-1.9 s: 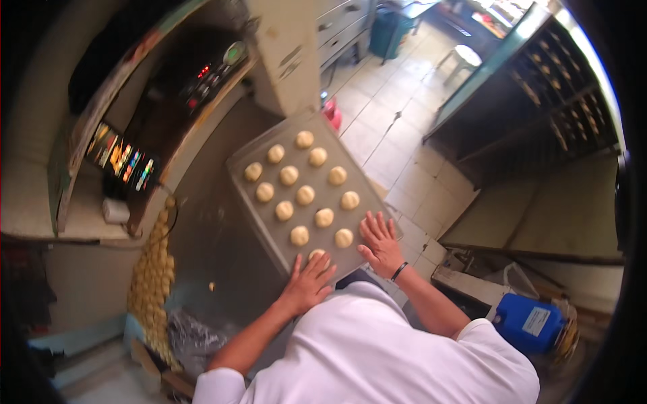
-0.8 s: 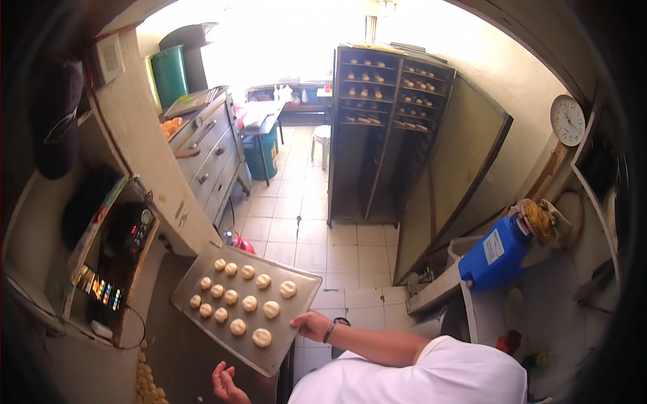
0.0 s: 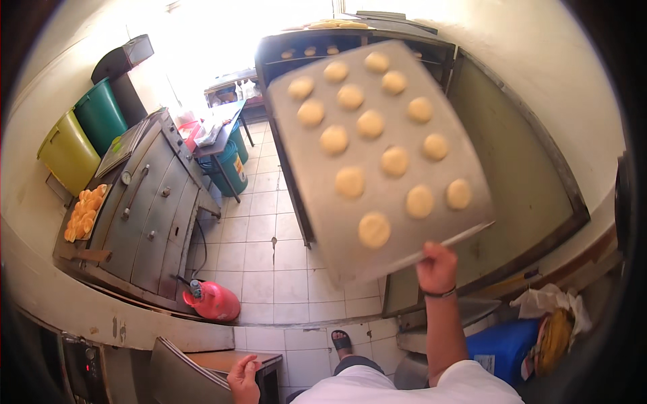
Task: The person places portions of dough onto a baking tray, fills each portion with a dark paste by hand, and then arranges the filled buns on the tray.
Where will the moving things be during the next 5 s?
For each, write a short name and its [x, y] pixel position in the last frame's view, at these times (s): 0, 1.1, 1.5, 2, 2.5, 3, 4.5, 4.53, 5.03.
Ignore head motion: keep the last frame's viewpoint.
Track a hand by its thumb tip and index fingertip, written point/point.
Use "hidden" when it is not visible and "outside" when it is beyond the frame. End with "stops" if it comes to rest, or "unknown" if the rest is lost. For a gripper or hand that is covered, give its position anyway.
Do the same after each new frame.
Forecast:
metal baking tray full of buns: [376, 157] [401, 32] [393, 29] hidden hidden hidden hidden hidden hidden
left hand: [252, 364]/[255, 358] [256, 344]/[257, 338] [287, 341]/[288, 336] outside outside outside outside outside outside
right hand: [428, 240]/[431, 237] [439, 37]/[435, 38] [371, 143]/[367, 152] [387, 323]/[390, 325] [258, 361]/[249, 353] outside outside outside outside

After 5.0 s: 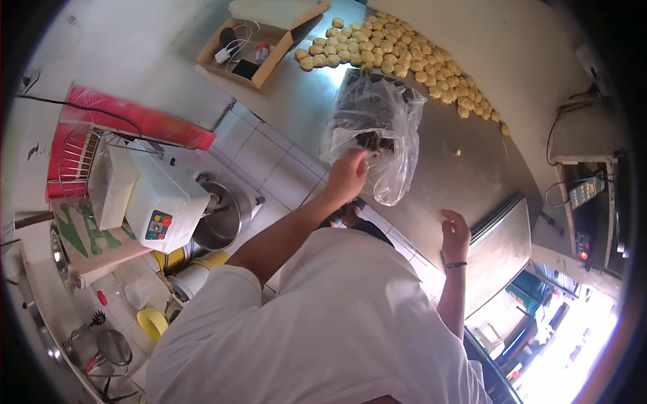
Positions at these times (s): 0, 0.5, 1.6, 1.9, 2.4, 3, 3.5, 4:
pale dough ball: [446, 221] [432, 207] [441, 209] [444, 217] [420, 221] [418, 222] [431, 227] [518, 221]
left hand: [369, 162]/[369, 151] [367, 153]/[371, 141] [428, 214]/[436, 204] [438, 226]/[443, 207] [422, 220]/[424, 216] [415, 219]/[417, 214] [428, 227]/[430, 222] [488, 232]/[492, 214]
right hand: [446, 221]/[443, 213] [431, 215]/[430, 204] [440, 211]/[436, 202] [446, 222]/[446, 213] [421, 232]/[428, 220] [424, 223]/[423, 220] [441, 238]/[449, 225] [514, 219]/[520, 214]

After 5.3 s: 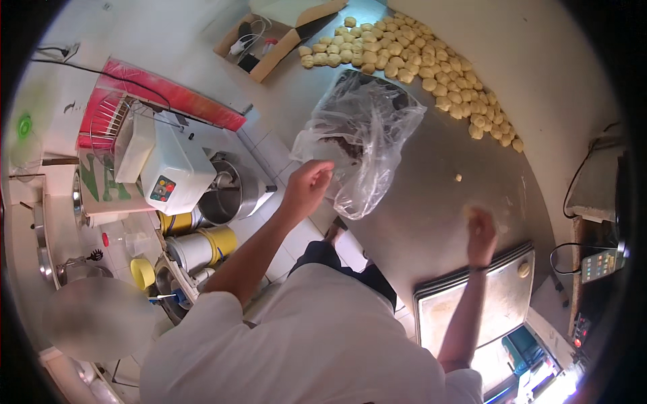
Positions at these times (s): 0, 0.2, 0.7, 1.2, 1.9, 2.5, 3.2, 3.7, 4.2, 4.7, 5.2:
pale dough ball: [471, 212] [435, 242] [428, 248] [417, 231] [385, 202] [403, 244] [397, 233] [385, 238] [458, 277] [512, 284] [519, 290]
left hand: [328, 173]/[330, 165] [342, 161]/[347, 147] [360, 160]/[368, 145] [344, 167]/[347, 163] [356, 222]/[368, 214] [392, 254]/[407, 243] [392, 237]/[399, 234] [385, 248]/[391, 245] [460, 282]/[466, 277] [464, 279]/[474, 267] [431, 265]/[437, 260]
right hand: [472, 220]/[474, 210] [436, 250]/[436, 240] [422, 261]/[428, 245] [411, 239]/[415, 234] [379, 214]/[379, 198] [406, 250]/[410, 238] [396, 244]/[402, 236] [380, 250]/[389, 238] [461, 284]/[468, 275] [507, 280]/[521, 279] [505, 297]/[520, 297]

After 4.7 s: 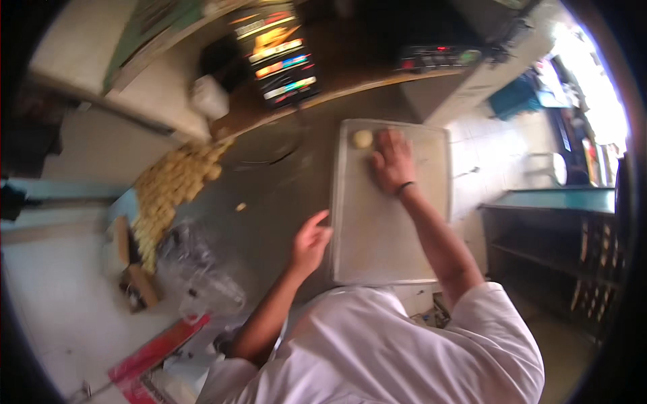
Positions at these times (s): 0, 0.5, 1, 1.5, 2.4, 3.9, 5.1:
pale dough ball: hidden hidden hidden [219, 157] [268, 277] [295, 262] [220, 302]
dough piece with a pointed tip: [212, 172] [212, 172] [212, 172] [212, 172] [265, 281] [232, 214] [232, 214]
left hand: [329, 232]/[325, 213] [313, 255]/[316, 244] [294, 259]/[294, 247] [265, 317]/[262, 309] [263, 294]/[258, 276] [227, 280]/[223, 272] [220, 312]/[211, 305]
right hand: [372, 154]/[380, 131] [373, 176]/[384, 149] [352, 245]/[345, 233] [219, 174]/[215, 154] [279, 268]/[278, 265] [305, 267]/[295, 261] [221, 300]/[218, 292]

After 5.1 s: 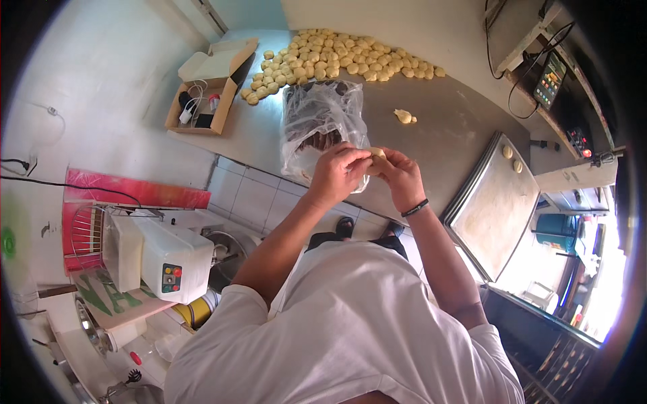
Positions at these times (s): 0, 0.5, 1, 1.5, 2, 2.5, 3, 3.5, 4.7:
pale dough ball: [375, 159] [386, 171] [412, 182] [408, 197] [405, 200] [424, 199] [529, 193] [528, 188] [527, 187]
left hand: [370, 166]/[369, 152] [326, 145]/[325, 138] [409, 192]/[409, 177] [406, 195]/[409, 189] [404, 202]/[403, 199] [418, 201]/[417, 197] [481, 198]/[487, 182] [459, 199]/[459, 193] [329, 160]/[330, 143]
right hand: [377, 158]/[371, 152] [398, 170]/[388, 161] [418, 182]/[414, 171] [408, 211]/[409, 201] [410, 204]/[408, 198] [440, 205]/[443, 193] [525, 192]/[532, 186] [516, 189]/[521, 180] [425, 221]/[423, 213]

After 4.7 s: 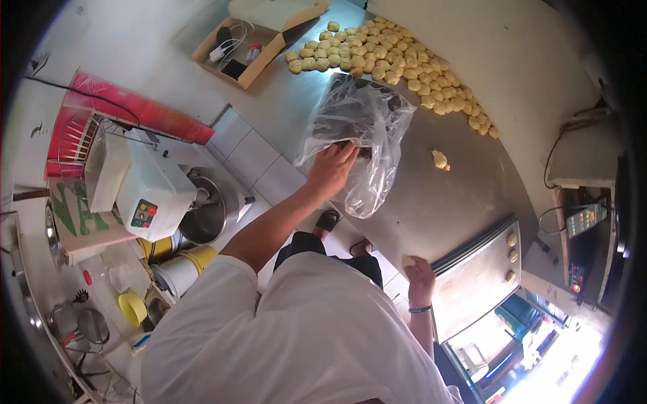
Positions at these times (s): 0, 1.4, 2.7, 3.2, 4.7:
pale dough ball: [408, 263] [394, 221] [396, 236] [425, 250] [503, 289]
left hand: [347, 166]/[356, 150] [387, 211]/[393, 198] [390, 235]/[396, 232] [416, 244]/[417, 243] [513, 247]/[514, 239]
right hand: [409, 267]/[410, 258] [401, 218]/[400, 202] [397, 240]/[400, 234] [428, 260]/[440, 250] [501, 289]/[516, 286]

